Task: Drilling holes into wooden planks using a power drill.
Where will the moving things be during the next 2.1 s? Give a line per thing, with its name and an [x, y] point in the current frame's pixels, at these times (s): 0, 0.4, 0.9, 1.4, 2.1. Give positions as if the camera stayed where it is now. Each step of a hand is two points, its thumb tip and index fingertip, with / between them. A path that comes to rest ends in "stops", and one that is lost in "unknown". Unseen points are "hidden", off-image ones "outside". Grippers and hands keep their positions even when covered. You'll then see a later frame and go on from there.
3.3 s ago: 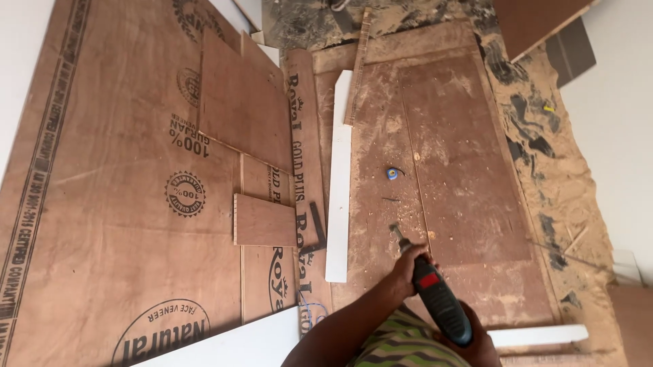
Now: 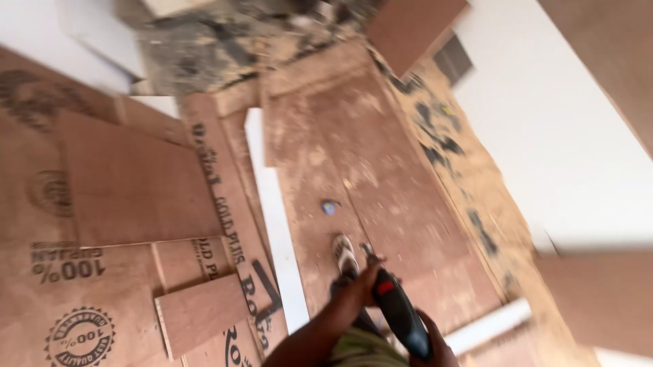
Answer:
dark teal corded power drill: [394, 305] [404, 358] [375, 335] [372, 310] [381, 317]
left hand: [389, 258]/[396, 275] [397, 304]/[402, 324] [385, 291]/[382, 308] [390, 269]/[383, 277] [397, 279]/[390, 283]
right hand: outside/[415, 333] outside outside/[397, 349] [360, 354]/[395, 325] [372, 361]/[407, 331]

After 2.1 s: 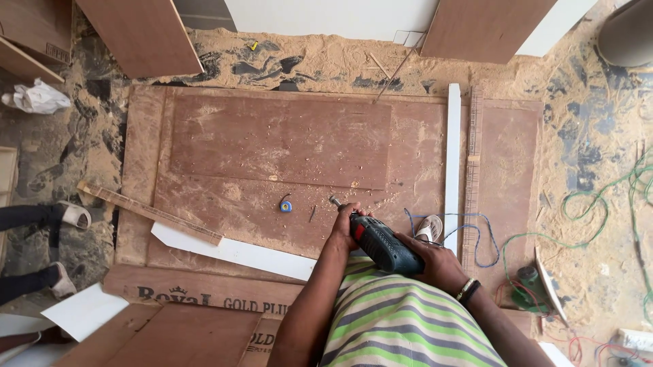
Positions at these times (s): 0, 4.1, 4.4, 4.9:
dark teal corded power drill: [377, 241] [447, 241] [424, 177] [409, 164]
left hand: [359, 202]/[359, 211] [380, 162]/[372, 163] [417, 158]/[420, 173] [403, 152]/[407, 162]
right hand: [403, 275]/[395, 230] [446, 272]/[455, 256] [423, 187]/[437, 176] [413, 168]/[426, 154]

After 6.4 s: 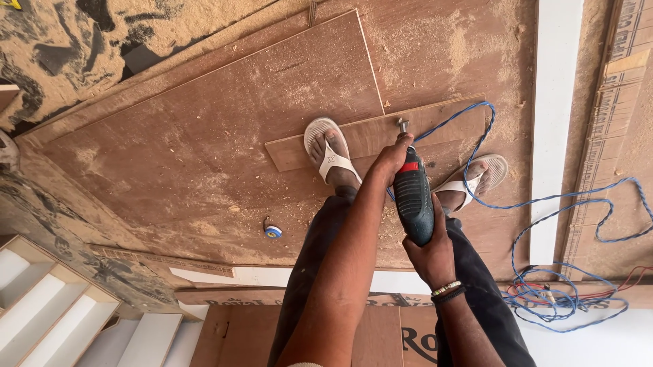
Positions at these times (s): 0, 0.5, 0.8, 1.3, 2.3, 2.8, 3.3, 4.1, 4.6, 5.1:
dark teal corded power drill: [413, 191] [414, 187] [414, 186] [415, 185] [412, 181] [415, 179] [408, 203] [432, 197] [525, 195] [556, 204]
short wooden plank with one white face: [375, 135] [375, 135] [375, 135] [375, 135] [375, 135] [375, 135] [375, 135] [375, 135] [375, 131] [381, 119]
left hand: [410, 132]/[416, 154] [436, 174]/[402, 166] [431, 180]/[396, 168] [430, 176]/[402, 170] [428, 173]/[410, 174] [429, 174]/[413, 175] [416, 142]/[416, 156] [426, 137]/[429, 156] [396, 127]/[395, 100] [390, 122]/[388, 100]
right hand: [409, 239]/[437, 194] [412, 234]/[441, 187] [407, 231]/[439, 188] [412, 234]/[440, 184] [410, 232]/[437, 180] [412, 232]/[438, 181] [412, 257]/[439, 202] [429, 252]/[459, 199] [533, 270]/[517, 248] [563, 284]/[548, 256]

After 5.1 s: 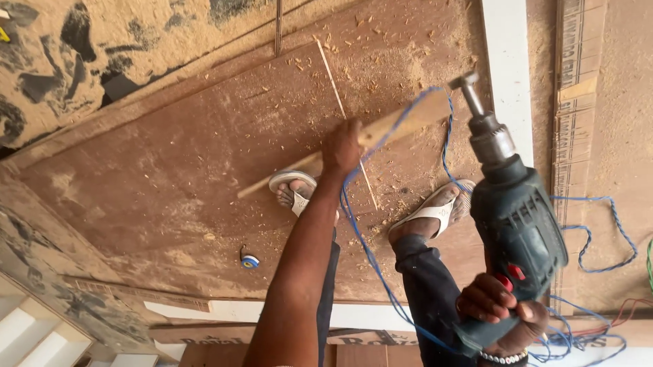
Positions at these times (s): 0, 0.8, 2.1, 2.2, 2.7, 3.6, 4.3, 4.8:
dark teal corded power drill: [513, 224] [589, 220] [399, 226] [389, 219] [390, 207] stops
short wooden plank with one white face: [352, 145] [397, 135] [414, 145] stops
left hand: [361, 147]/[357, 126] [376, 141]/[374, 117] [390, 189]/[396, 184] [379, 175]/[391, 177] [380, 156]/[400, 167] [377, 158]/[399, 166] stops
right hand: [526, 311]/[509, 280] [581, 313]/[575, 287] [402, 281]/[430, 229] [392, 273]/[417, 220] [391, 262]/[417, 209] [394, 258]/[416, 201] stops

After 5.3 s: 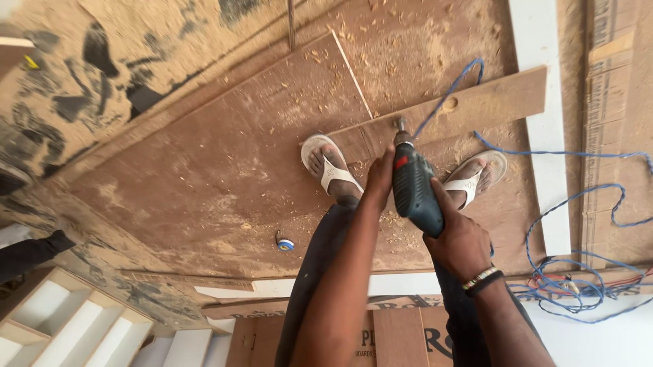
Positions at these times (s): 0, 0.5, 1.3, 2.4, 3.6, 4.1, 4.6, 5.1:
dark teal corded power drill: [414, 186] [418, 178] [419, 179] [419, 170] [413, 184] [425, 247] [462, 235] [582, 215]
left hand: [391, 143]/[413, 156] [426, 165]/[407, 179] [426, 163]/[400, 179] [424, 156]/[408, 176] [416, 173]/[406, 190] [412, 178]/[420, 193] [415, 160]/[411, 171] [391, 135]/[390, 127]
right hand: [428, 232]/[439, 175] [442, 228]/[433, 172] [432, 231]/[435, 169] [428, 217]/[432, 160] [418, 244]/[422, 181] [446, 306]/[442, 252] [467, 292]/[484, 241] [550, 274]/[584, 247]

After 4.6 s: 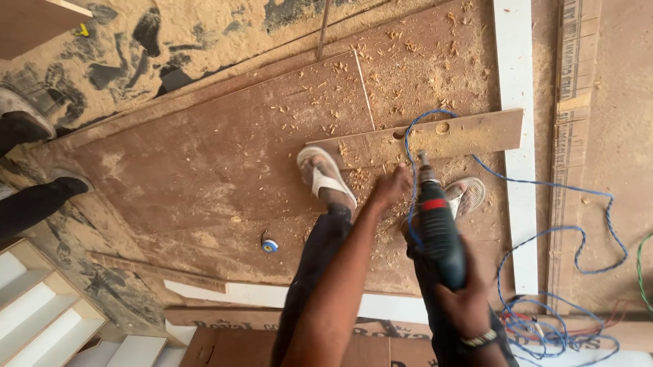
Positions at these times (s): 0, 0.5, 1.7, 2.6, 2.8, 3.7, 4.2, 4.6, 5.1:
dark teal corded power drill: [439, 229] [542, 223] [523, 223] [588, 259] [630, 270] [592, 191] [616, 153] [361, 223] [283, 287]
short wooden plank with one white face: [415, 141] [418, 143] [413, 144] [347, 210] [291, 288] [319, 209] stops
left hand: [407, 167]/[402, 180] [389, 146]/[389, 140] [393, 163]/[390, 132] [344, 228]/[337, 207] [284, 277]/[309, 290] [346, 221]/[348, 219] [415, 238]/[403, 223] [465, 278]/[463, 256] [370, 254]/[368, 258]
right hand: [437, 284]/[457, 235] [512, 274]/[542, 252] [497, 272]/[527, 244] [551, 318]/[569, 287] [598, 334]/[615, 301] [617, 262]/[610, 235] [628, 135]/[644, 135] [390, 267]/[369, 212] [305, 317]/[285, 285]

